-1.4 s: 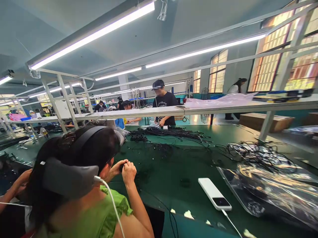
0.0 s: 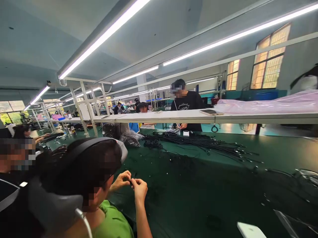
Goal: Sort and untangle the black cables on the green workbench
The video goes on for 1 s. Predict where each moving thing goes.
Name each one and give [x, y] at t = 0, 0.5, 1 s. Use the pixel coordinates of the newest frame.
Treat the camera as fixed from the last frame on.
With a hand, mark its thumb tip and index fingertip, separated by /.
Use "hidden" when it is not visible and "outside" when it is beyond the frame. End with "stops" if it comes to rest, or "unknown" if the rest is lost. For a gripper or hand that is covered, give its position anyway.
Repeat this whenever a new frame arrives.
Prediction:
right hand: [134, 183]/[135, 184] [126, 182]/[128, 180] [127, 186]/[127, 185]

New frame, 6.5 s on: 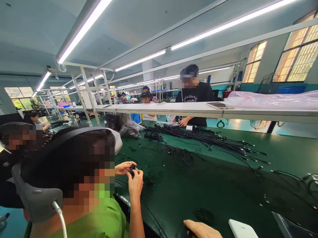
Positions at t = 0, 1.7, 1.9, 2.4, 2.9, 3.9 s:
coiled black cable: hidden [212, 204] [218, 195] [212, 196] [215, 195] [184, 186]
left hand: [147, 170]/[150, 170] [201, 201]/[208, 217] [190, 206]/[198, 223] [140, 179]/[143, 188] [133, 150]/[141, 156] [127, 165]/[133, 165]

